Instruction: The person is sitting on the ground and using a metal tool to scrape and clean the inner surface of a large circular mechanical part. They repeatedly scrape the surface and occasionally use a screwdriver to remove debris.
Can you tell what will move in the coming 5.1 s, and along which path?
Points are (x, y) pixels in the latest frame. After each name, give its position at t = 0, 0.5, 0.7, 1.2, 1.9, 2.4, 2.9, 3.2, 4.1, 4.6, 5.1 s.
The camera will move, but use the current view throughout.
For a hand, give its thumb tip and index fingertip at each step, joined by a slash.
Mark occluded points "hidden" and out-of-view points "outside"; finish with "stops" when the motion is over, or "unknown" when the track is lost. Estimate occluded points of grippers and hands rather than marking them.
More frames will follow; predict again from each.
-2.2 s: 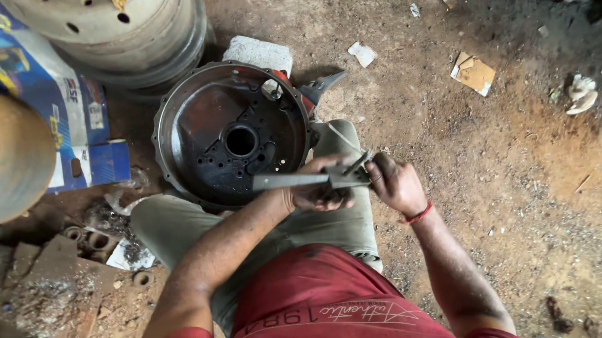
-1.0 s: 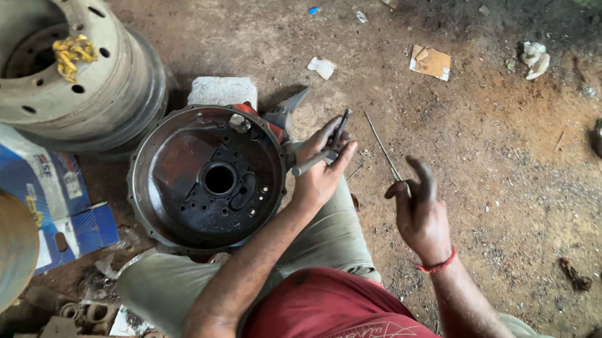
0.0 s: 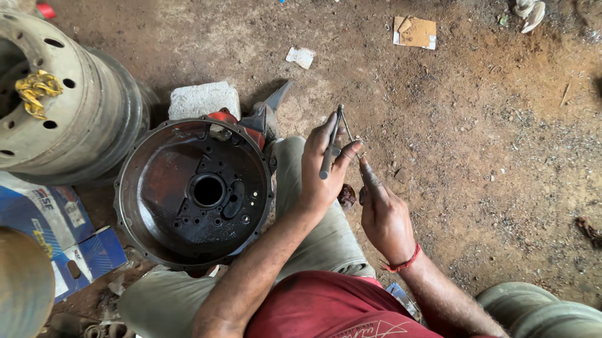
long metal tap wrench with tap: (332, 146) (314, 151) (322, 163) (322, 160) (323, 162) (327, 168) (329, 170) (328, 166) (313, 148) (306, 160) (304, 155)
thin metal scraper blade: (353, 141) (408, 104) (372, 135) (361, 151) (363, 155) (365, 153) (368, 152) (369, 151) (375, 148) (358, 163) (358, 167)
left hand: (359, 146)/(335, 113) (333, 143)/(327, 129) (320, 136)/(327, 136) (325, 137)/(327, 136) (326, 139)/(329, 139) (329, 141)/(332, 144) (328, 138)/(330, 140) (332, 141)/(333, 145) (334, 172)/(329, 172) (327, 158)/(323, 161) (326, 156)/(321, 159)
right hand: (367, 188)/(365, 156) (408, 149)/(408, 127) (398, 174)/(390, 149) (394, 190)/(380, 163) (397, 193)/(382, 166) (424, 158)/(414, 135) (406, 189)/(391, 164) (426, 164)/(416, 150) (397, 188)/(390, 170) (388, 206)/(378, 180) (392, 211)/(382, 188)

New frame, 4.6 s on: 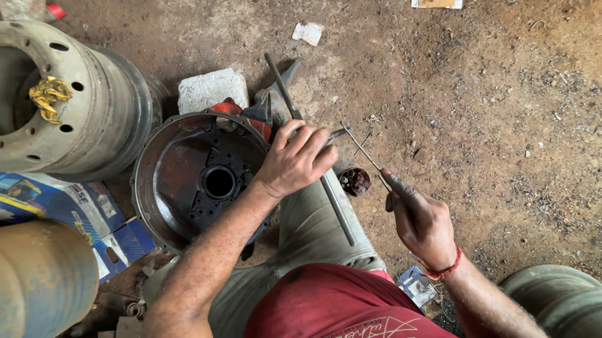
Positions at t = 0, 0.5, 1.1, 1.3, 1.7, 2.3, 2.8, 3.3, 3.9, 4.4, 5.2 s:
long metal tap wrench with tap: (309, 148) (306, 143) (306, 138) (305, 139) (306, 138) (197, 215) (179, 269) (216, 260) (201, 216) (187, 179) (177, 181)
thin metal scraper blade: (365, 153) (366, 156) (367, 152) (368, 151) (418, 139) (491, 121) (352, 132) (258, 139) (258, 170) (258, 197) (258, 197)
left hand: (332, 146)/(327, 149) (330, 144)/(325, 146) (328, 145)/(322, 146) (329, 143)/(324, 144) (330, 147)/(323, 147) (220, 199)/(212, 205) (202, 244)/(194, 250) (199, 249)/(194, 251) (197, 205)/(204, 201) (188, 203)/(185, 196) (163, 201)/(176, 189)
right hand: (398, 198)/(387, 171) (401, 202)/(392, 178) (431, 172)/(424, 150) (406, 195)/(397, 170) (410, 181)/(398, 162) (483, 135)/(464, 128) (394, 146)/(388, 142) (270, 149)/(266, 150) (242, 203)/(227, 183) (191, 167)/(192, 163) (175, 176)/(179, 171)

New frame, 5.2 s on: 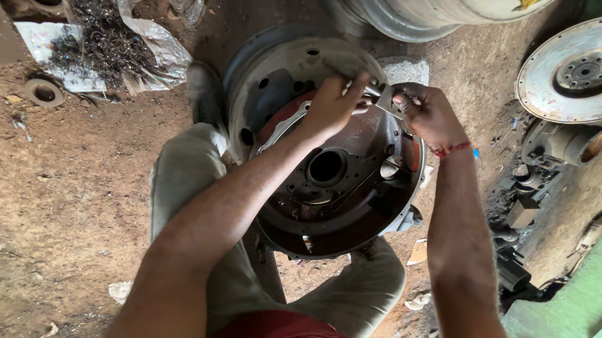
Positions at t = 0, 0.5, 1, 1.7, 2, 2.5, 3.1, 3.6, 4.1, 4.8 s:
long metal tap wrench with tap: (388, 100) (389, 93) (370, 107) (392, 91) (388, 90) (380, 104) (383, 87) (381, 101) (375, 109) (381, 94)
left hand: (365, 77)/(369, 87) (366, 106)/(362, 109) (361, 126)/(362, 134) (372, 143)/(376, 140) (375, 147)/(372, 133) (364, 137)/(361, 117) (360, 94)/(360, 64) (356, 113)/(357, 110) (344, 22)/(329, 3) (355, 75)/(346, 59)
right hand: (394, 95)/(388, 89) (372, 101)/(390, 107) (383, 106)/(376, 78) (381, 94)/(406, 63) (376, 103)/(375, 69) (382, 84)/(392, 91) (373, 94)/(395, 98) (388, 110)/(389, 82) (389, 97)/(384, 121) (380, 110)/(385, 87)

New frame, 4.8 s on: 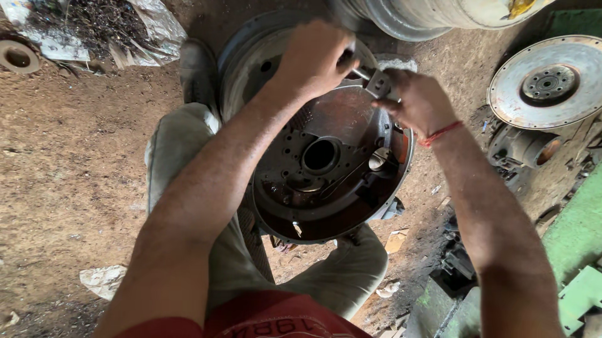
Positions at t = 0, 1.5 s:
long metal tap wrench with tap: (379, 85) (394, 90)
left hand: (358, 63)/(350, 46) (375, 92)/(363, 87)
right hand: (376, 102)/(382, 80) (390, 70)/(392, 99)

